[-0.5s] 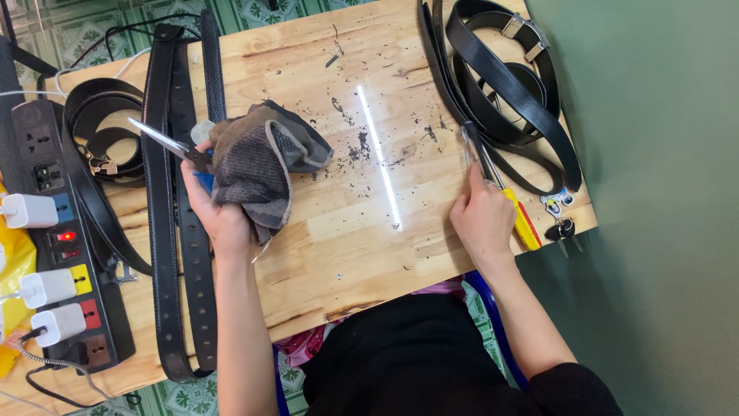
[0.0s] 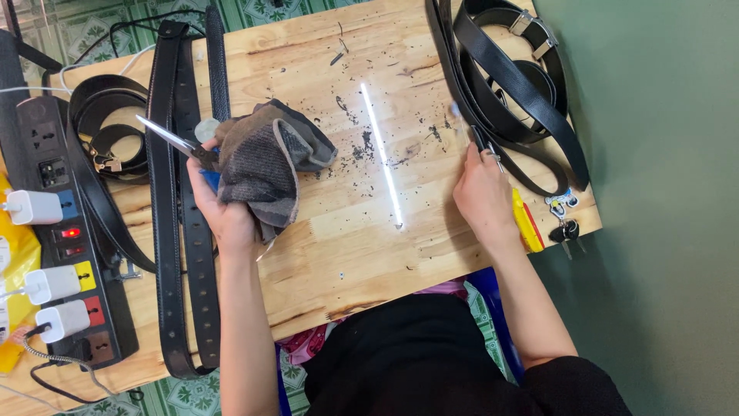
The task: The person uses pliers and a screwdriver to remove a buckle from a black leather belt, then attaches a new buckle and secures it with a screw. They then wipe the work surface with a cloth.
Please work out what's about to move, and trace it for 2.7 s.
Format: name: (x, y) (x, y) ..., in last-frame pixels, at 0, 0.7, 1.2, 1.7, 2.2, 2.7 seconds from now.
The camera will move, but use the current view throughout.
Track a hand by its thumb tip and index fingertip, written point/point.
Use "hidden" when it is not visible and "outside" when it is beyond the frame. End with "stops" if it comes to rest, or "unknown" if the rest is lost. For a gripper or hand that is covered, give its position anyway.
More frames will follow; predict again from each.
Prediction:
small thin brush: (464, 131) (467, 128) (425, 123) (445, 89) (434, 62) (419, 71)
left hand: (250, 179)/(210, 137) (254, 176)/(217, 135) (257, 183)/(223, 138) (256, 180)/(219, 138) (262, 179)/(223, 134) (244, 163)/(223, 142)
right hand: (472, 170)/(470, 147) (466, 157)/(470, 151) (428, 147)/(431, 151) (446, 115)/(449, 119) (442, 89)/(444, 90) (416, 76)/(430, 73)

